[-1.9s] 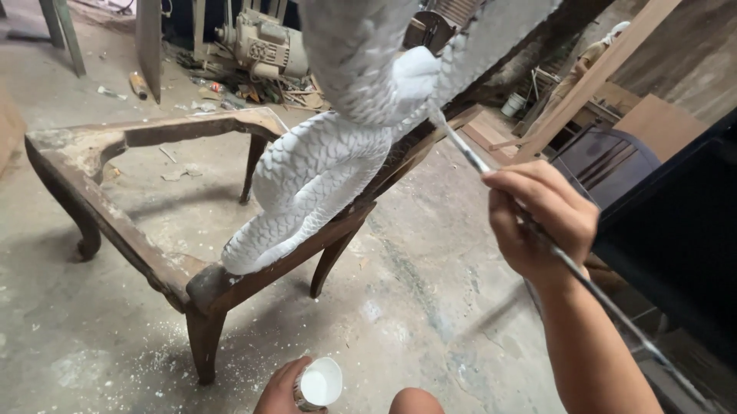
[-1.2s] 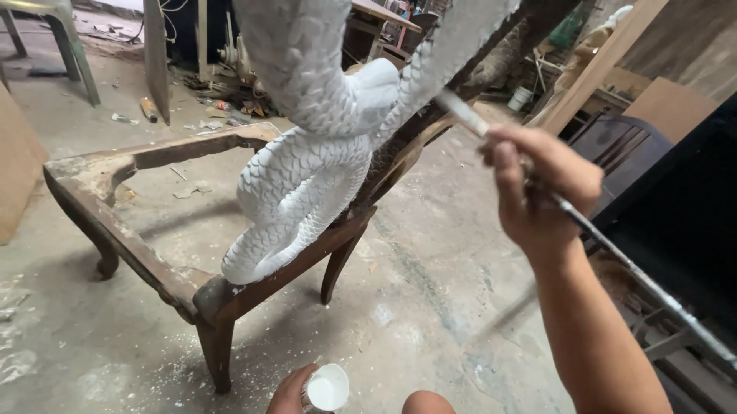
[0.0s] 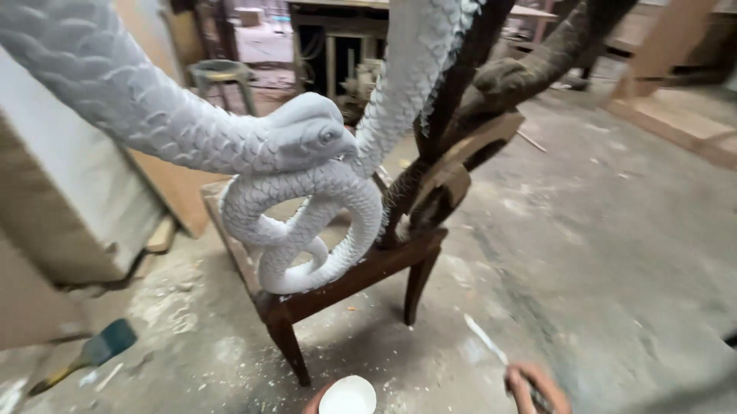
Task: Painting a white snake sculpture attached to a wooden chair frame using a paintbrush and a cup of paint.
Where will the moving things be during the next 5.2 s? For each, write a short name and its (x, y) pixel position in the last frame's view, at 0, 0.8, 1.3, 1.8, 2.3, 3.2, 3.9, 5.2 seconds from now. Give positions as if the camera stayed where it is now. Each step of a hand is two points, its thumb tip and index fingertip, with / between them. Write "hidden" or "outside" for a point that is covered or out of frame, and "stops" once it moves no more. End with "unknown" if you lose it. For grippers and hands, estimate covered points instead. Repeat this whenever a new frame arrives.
long thin paintbrush: (524, 382) (489, 334) (467, 303) (423, 295) (437, 283) (374, 314) (358, 306) (358, 315)
paper cup of white paint: hidden (322, 345) (319, 348) (332, 352) (336, 351) (235, 342) (216, 348) (204, 358)

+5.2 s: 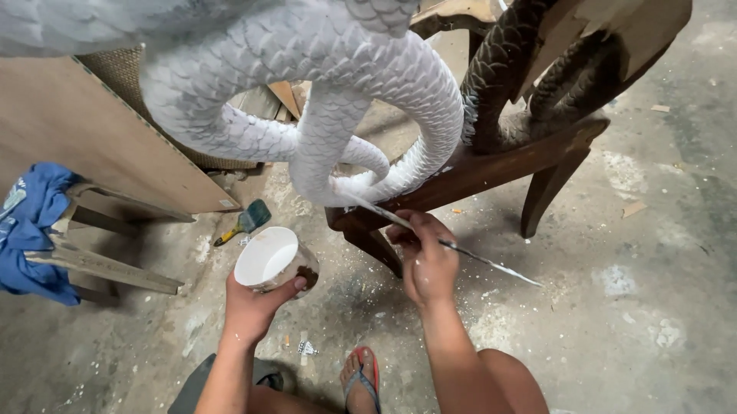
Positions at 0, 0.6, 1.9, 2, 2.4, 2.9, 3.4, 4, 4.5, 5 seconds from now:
long thin paintbrush: (435, 238) (414, 260) (506, 276) (505, 271) (467, 280) (530, 261) (390, 254) (344, 291) (317, 294) (389, 242)
paper cup of white paint: (273, 261) (286, 252) (373, 285) (380, 288) (386, 295) (366, 280) (355, 276) (358, 281) stops
left hand: (306, 283)/(278, 249) (313, 276)/(292, 238) (380, 320)/(373, 257) (387, 325)/(384, 260) (395, 328)/(388, 261) (373, 319)/(366, 255) (368, 313)/(355, 251) (368, 317)/(356, 256) (366, 320)/(358, 258) (367, 321)/(361, 259)
right hand: (416, 218)/(401, 213) (399, 250)/(392, 234) (414, 273)/(420, 281) (402, 274)/(415, 281) (383, 290)/(399, 293) (472, 261)/(471, 270) (386, 259)/(391, 213) (325, 282)/(327, 237) (296, 296)/(297, 257) (370, 270)/(387, 220)

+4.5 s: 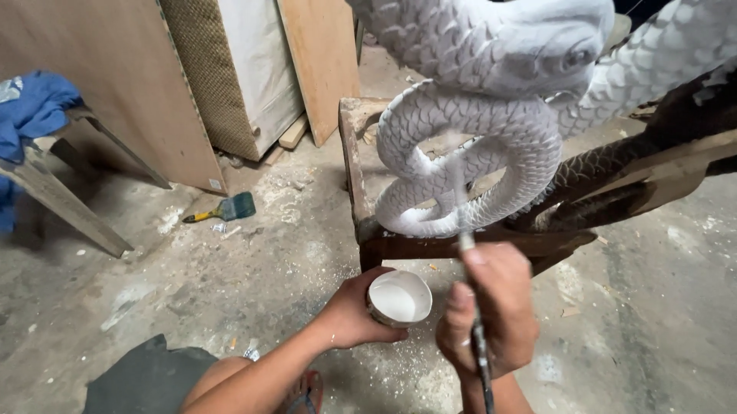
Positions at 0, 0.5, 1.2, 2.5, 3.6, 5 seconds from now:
long thin paintbrush: (473, 293) (535, 271) (481, 277) (458, 239) (487, 227) (571, 292)
paper cup of white paint: (398, 299) (398, 300) (396, 303) (386, 308) (387, 311) (396, 300)
left hand: (405, 335)/(401, 280) (402, 337)/(400, 282) (400, 338)/(398, 284) (392, 340)/(392, 285) (391, 345)/(392, 288) (398, 332)/(392, 274)
right hand: (453, 290)/(458, 260) (520, 287)/(528, 255) (468, 253)/(475, 243) (450, 242)/(437, 231) (511, 226)/(488, 207) (516, 263)/(494, 274)

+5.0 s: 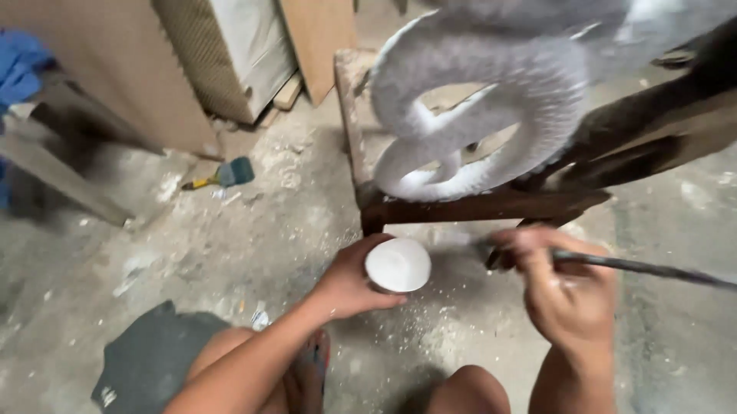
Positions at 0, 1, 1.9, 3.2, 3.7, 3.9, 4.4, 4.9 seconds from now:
long thin paintbrush: (587, 260) (563, 248) (474, 274) (467, 269) (443, 268) (442, 265) (455, 280) (455, 271)
left hand: (400, 298)/(394, 240) (406, 301)/(402, 243) (399, 300)/(398, 247) (397, 309)/(398, 255) stops
right hand: (528, 229)/(503, 241) (525, 235)/(507, 254) (454, 255)/(448, 228) (446, 241)/(435, 217) (428, 247)/(425, 220) (428, 256)/(421, 227) (442, 258)/(438, 229) (442, 252)/(438, 224)

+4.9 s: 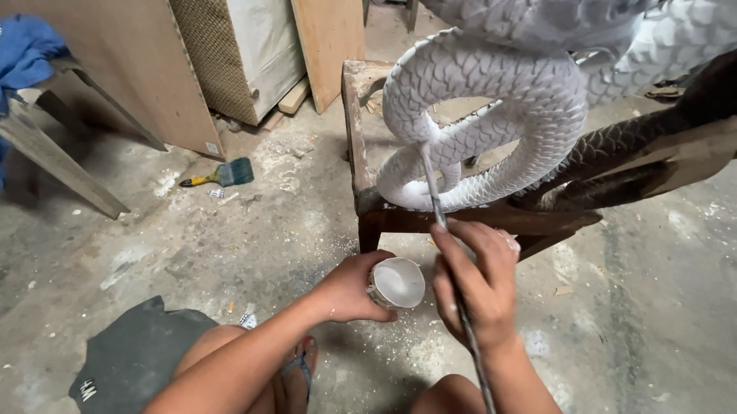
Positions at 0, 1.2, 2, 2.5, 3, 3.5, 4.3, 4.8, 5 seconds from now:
long thin paintbrush: (454, 276) (456, 274) (573, 336) (529, 297) (558, 294) (551, 287) outside outside outside
paper cup of white paint: (396, 283) (398, 288) (405, 284) (406, 289) (403, 278) (397, 271) stops
left hand: (394, 318)/(397, 263) (396, 323)/(401, 269) (405, 319)/(408, 262) (406, 323)/(409, 262) (405, 310)/(406, 257) (407, 305)/(399, 249) (411, 292)/(399, 245) (406, 300)/(389, 244) (408, 304)/(395, 248)
right hand: (442, 257)/(440, 230) (442, 257)/(438, 224) (508, 292)/(510, 289) (443, 281)/(443, 288) (495, 277)/(491, 286) (509, 268)/(502, 280) outside outside outside

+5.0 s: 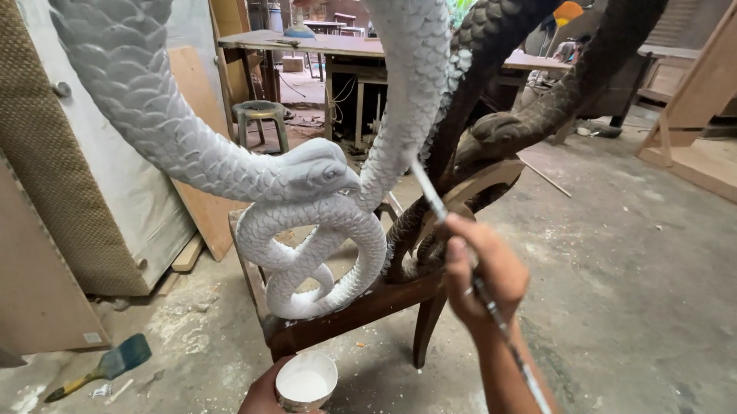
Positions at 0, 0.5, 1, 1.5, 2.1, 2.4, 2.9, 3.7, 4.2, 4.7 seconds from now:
long thin paintbrush: (474, 279) (493, 282) (445, 308) (398, 308) (407, 310) (407, 312) (412, 313) (454, 285) (459, 291) (471, 299)
right hand: (454, 242)/(447, 224) (464, 244)/(452, 228) (425, 280)/(417, 264) (381, 281)/(378, 257) (391, 287)/(383, 260) (389, 289)/(381, 266) (392, 289)/(385, 263) (432, 271)/(424, 260) (433, 273)/(423, 260) (440, 285)/(431, 274)

